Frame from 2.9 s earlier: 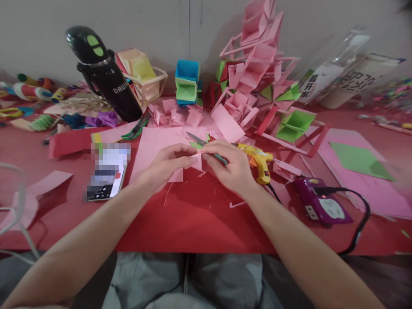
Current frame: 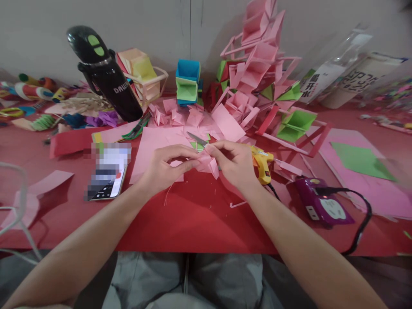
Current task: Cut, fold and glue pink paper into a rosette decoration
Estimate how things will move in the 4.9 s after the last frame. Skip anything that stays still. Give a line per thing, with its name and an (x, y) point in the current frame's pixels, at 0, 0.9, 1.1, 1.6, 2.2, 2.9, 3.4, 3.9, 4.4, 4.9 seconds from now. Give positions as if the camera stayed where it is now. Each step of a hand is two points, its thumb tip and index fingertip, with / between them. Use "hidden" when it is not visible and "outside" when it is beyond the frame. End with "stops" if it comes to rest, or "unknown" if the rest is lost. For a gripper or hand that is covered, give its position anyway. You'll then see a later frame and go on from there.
small folded pink paper piece: (206, 160) (197, 155) (197, 155) (196, 156) (195, 158) (194, 159) (193, 160) (194, 160) (197, 163) (195, 151)
left hand: (201, 163)/(202, 158) (192, 151)/(193, 151) (193, 152)/(193, 151) (195, 154)/(196, 152) (193, 153)/(195, 155) (192, 155)/(194, 157) (191, 156)/(193, 158) (193, 156)/(191, 152) (197, 159)/(194, 159) (187, 145)/(185, 147)
right hand: (207, 147)/(206, 154) (201, 154)/(203, 155) (201, 155)/(202, 156) (201, 156)/(200, 157) (200, 156)/(198, 158) (199, 157)/(199, 156) (200, 158)/(198, 158) (200, 157)/(201, 155) (200, 157)/(199, 160) (200, 155)/(202, 141)

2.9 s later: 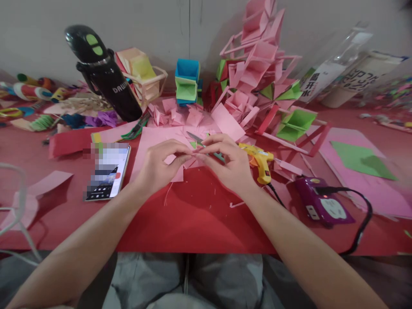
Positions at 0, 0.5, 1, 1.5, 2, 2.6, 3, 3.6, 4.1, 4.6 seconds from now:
small folded pink paper piece: (194, 159) (193, 160) (194, 160) (197, 163) (194, 151) (193, 148) (196, 151) (200, 153) (196, 157) (197, 159)
left hand: (192, 155)/(193, 157) (191, 156)/(193, 158) (192, 156)/(191, 152) (197, 159)/(193, 159) (186, 145)/(184, 147) (187, 150)/(187, 143) (196, 164)/(194, 143) (197, 163)/(199, 146) (192, 152)/(197, 156) (194, 153)/(198, 156)
right hand: (199, 157)/(199, 155) (199, 158)/(198, 158) (199, 157)/(200, 155) (200, 157)/(199, 159) (200, 155)/(201, 140) (199, 157)/(202, 136) (199, 157)/(206, 158) (196, 164)/(213, 169) (204, 155)/(207, 149) (202, 157)/(197, 157)

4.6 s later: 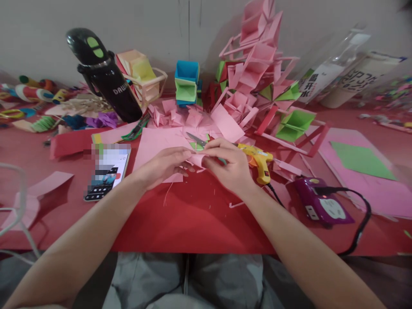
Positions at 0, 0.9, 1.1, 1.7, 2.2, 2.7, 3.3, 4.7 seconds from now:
small folded pink paper piece: (196, 160) (196, 164) (195, 165) (193, 164) (192, 167) (191, 167) (191, 164) (193, 159)
left hand: (193, 153)/(197, 156) (196, 162)/(198, 166) (195, 163)/(197, 166) (193, 165)/(191, 165) (193, 163)/(190, 168) (193, 161)/(190, 168) (192, 157)/(186, 167) (192, 154)/(190, 156)

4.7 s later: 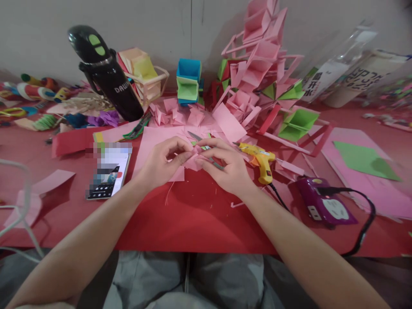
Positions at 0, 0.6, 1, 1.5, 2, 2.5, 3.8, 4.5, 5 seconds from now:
right hand: (199, 160)/(197, 163) (201, 156)/(199, 158) (199, 157)/(197, 158) (201, 155)/(203, 153) (206, 151)/(204, 144) (206, 152)/(204, 148) (203, 155)/(202, 152) (197, 157)/(198, 159) (194, 161)/(199, 168)

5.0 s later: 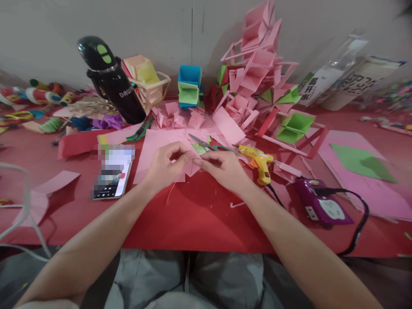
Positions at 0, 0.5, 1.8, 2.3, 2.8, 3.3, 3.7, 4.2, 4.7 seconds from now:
small folded pink paper piece: (192, 165) (194, 166) (195, 165) (198, 162) (196, 156) (196, 154) hidden hidden hidden
left hand: (196, 155)/(194, 160) (195, 155)/(189, 161) (196, 155)/(192, 163) (197, 157)/(190, 167) (199, 156)/(196, 150) (195, 152)/(192, 146) (185, 159)/(188, 161) (188, 162)/(190, 168) (185, 164)/(189, 167)
right hand: (194, 162)/(199, 169) (198, 159)/(205, 168) (199, 161)/(209, 171) (203, 151)/(209, 164) (199, 157)/(208, 168) (203, 156)/(204, 156) (210, 144)/(212, 133) (203, 155)/(201, 147) (202, 169)/(198, 172)

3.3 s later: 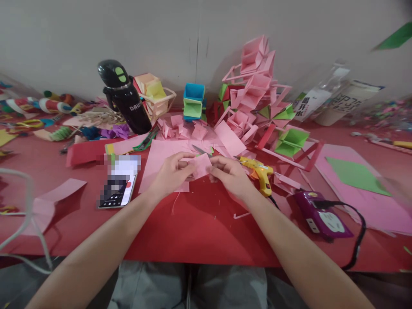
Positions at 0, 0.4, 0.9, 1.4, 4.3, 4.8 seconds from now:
left hand: (199, 163)/(196, 158) (189, 170)/(192, 172) (192, 173)/(193, 178) (189, 174)/(193, 178) (174, 156)/(177, 157) (174, 156)/(178, 157)
right hand: (207, 167)/(208, 167) (213, 156)/(215, 145) (207, 166)/(204, 159) (206, 180)/(202, 183) unknown

